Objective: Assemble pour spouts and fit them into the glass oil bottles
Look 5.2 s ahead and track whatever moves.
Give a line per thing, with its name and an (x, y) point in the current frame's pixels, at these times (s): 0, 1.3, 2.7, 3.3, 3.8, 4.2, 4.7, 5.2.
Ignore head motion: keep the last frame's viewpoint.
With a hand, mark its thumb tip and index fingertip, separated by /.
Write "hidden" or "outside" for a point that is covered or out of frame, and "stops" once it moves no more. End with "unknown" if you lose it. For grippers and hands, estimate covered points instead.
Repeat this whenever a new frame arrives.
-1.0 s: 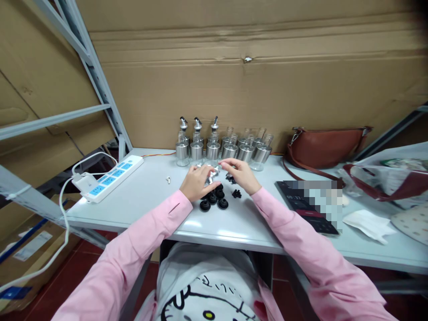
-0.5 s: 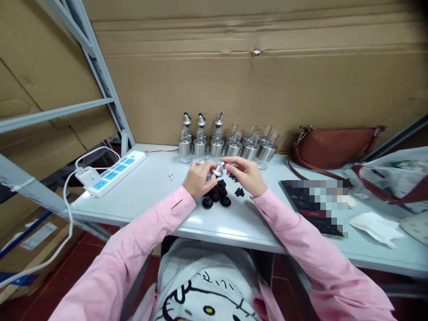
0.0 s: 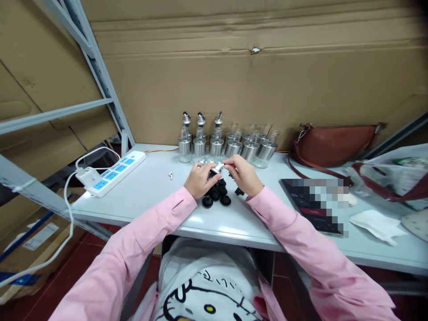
left hand: (221, 174)/(218, 169) (218, 173)/(217, 166) (219, 174)/(215, 166) (220, 175)/(215, 166) (220, 175)/(215, 166) (224, 179)/(223, 165) (224, 181)/(221, 169) (224, 184)/(224, 168)
right hand: (225, 165)/(222, 167) (229, 165)/(236, 178) (232, 190)/(237, 191) (237, 202)/(238, 190) (232, 193)/(237, 191) (229, 171)/(221, 176) (221, 180)/(226, 174) (220, 175)/(222, 180)

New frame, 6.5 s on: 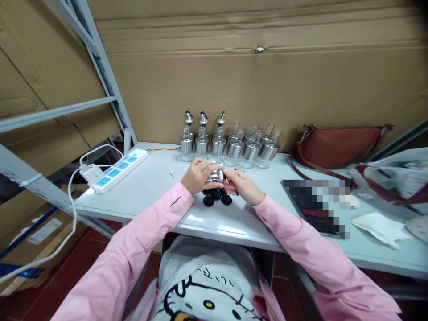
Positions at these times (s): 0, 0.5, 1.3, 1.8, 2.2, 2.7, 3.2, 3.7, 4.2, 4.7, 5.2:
silver metal pour spout: (217, 177) (219, 175) (218, 174) (224, 177) (220, 172) (211, 169) (201, 164) hidden hidden hidden hidden
black round stopper: hidden hidden (222, 176) (231, 177) (226, 174) (223, 172) (232, 163) (223, 185) hidden hidden hidden
glass oil bottle with steel sleeve: (220, 136) (220, 136) (220, 136) (220, 136) (220, 136) (220, 136) (220, 136) (220, 136) (220, 136) (220, 136) (227, 100)
silver metal pour spout: (221, 119) (221, 119) (221, 119) (221, 119) (221, 119) (221, 119) (221, 119) (221, 119) (221, 119) (222, 119) (241, 68)
black nozzle tip: (223, 112) (223, 112) (223, 112) (223, 112) (223, 112) (223, 112) (223, 112) (223, 112) (223, 112) (222, 113) (247, 55)
left hand: (223, 188)/(220, 170) (220, 177)/(213, 181) (220, 167)/(205, 180) (225, 181)/(219, 180) (220, 175)/(210, 180) (212, 158)/(199, 172) (203, 166)/(205, 162) (209, 169)/(208, 164) (209, 171)/(212, 160) (212, 170)/(213, 161) (209, 165)/(210, 156)
right hand: (223, 170)/(228, 184) (223, 173)/(230, 183) (223, 178)/(232, 185) (228, 164)/(230, 177) (225, 168)/(232, 173) (227, 175)/(229, 180) (232, 168)/(232, 165) (223, 191)/(221, 186) (230, 137)/(231, 136) (217, 125)/(225, 121) (233, 78)/(239, 76)

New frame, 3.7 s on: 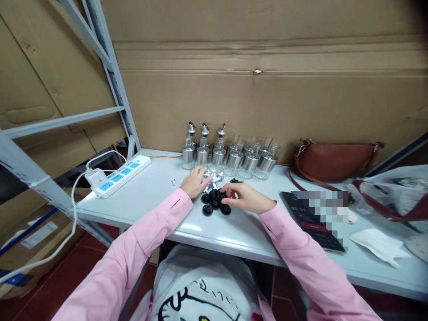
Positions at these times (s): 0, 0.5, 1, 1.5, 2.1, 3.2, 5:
glass oil bottle with steel sleeve: (220, 147) (220, 147) (220, 147) (228, 115) (256, 162) (229, 149) hidden
silver metal pour spout: (221, 131) (221, 131) (223, 131) (241, 87) (254, 150) (206, 162) (211, 176)
black nozzle tip: (223, 126) (223, 126) (223, 125) (247, 77) (253, 143) hidden hidden
left hand: (209, 178)/(209, 173) (209, 180)/(212, 169) (212, 178)/(213, 170) (209, 173)/(210, 165) (218, 157)/(216, 153) (207, 164)/(206, 167) (212, 177)/(210, 173)
right hand: (222, 200)/(221, 195) (230, 148)/(231, 147) (218, 136)/(226, 132) (234, 95)/(239, 93) (247, 161)/(248, 150) (226, 135)/(226, 129) unknown

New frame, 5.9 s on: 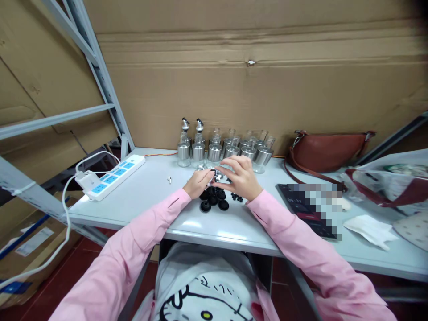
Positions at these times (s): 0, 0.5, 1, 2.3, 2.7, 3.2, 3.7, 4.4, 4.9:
black nozzle tip: (213, 171) (226, 168) (237, 166) hidden hidden hidden hidden hidden hidden
left hand: (215, 172)/(212, 182) (214, 169)/(210, 187) (211, 172)/(206, 184) (218, 179)/(215, 176) stops
right hand: (214, 182)/(215, 169) (210, 187)/(210, 174) (237, 160)/(237, 165) (218, 178)/(217, 176) (221, 177)/(219, 176) (219, 178)/(219, 178) (227, 176)/(227, 178) (230, 190)/(233, 190) (227, 190)/(240, 190)

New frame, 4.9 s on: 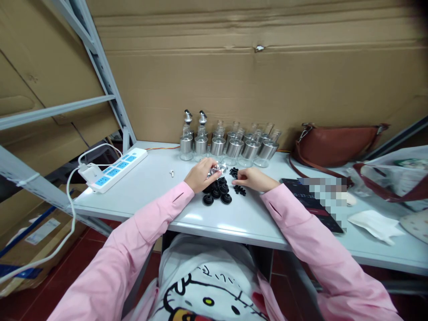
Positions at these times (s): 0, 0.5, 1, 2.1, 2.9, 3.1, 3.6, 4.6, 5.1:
left hand: (220, 172)/(217, 169) (220, 172)/(217, 169) (221, 173)/(217, 170) (221, 173)/(217, 171) (222, 172)/(221, 168) (222, 173)/(222, 169) (226, 181)/(225, 166) (225, 182)/(228, 163) (225, 180)/(222, 165)
right hand: (230, 183)/(243, 183) (230, 178)/(237, 188) (240, 192)/(236, 187) (239, 200)/(234, 192) (229, 164)/(224, 170) (227, 166)/(225, 171) (225, 170)/(229, 172) (226, 173)/(230, 172) (223, 174)/(230, 172)

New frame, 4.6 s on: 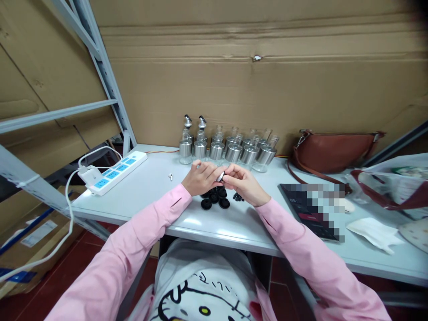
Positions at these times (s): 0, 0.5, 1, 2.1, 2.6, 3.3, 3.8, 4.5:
silver metal pour spout: (219, 177) (219, 176) (218, 174) (215, 170) (196, 162) hidden hidden hidden
black round stopper: (223, 177) (224, 176) (223, 175) (221, 171) (233, 162) (221, 185) hidden hidden
left hand: (223, 186)/(226, 168) (223, 185)/(220, 170) (223, 182)/(220, 170) (220, 181)/(218, 166) (200, 165)/(199, 156) (202, 165)/(201, 161) (202, 166)/(201, 162) (199, 127)/(195, 115)
right hand: (223, 178)/(228, 177) (221, 179)/(228, 177) (222, 180)/(227, 181) (218, 174)/(218, 173) (236, 166)/(235, 161) (228, 184)/(218, 183) (227, 182)/(216, 180) (231, 173)/(224, 173)

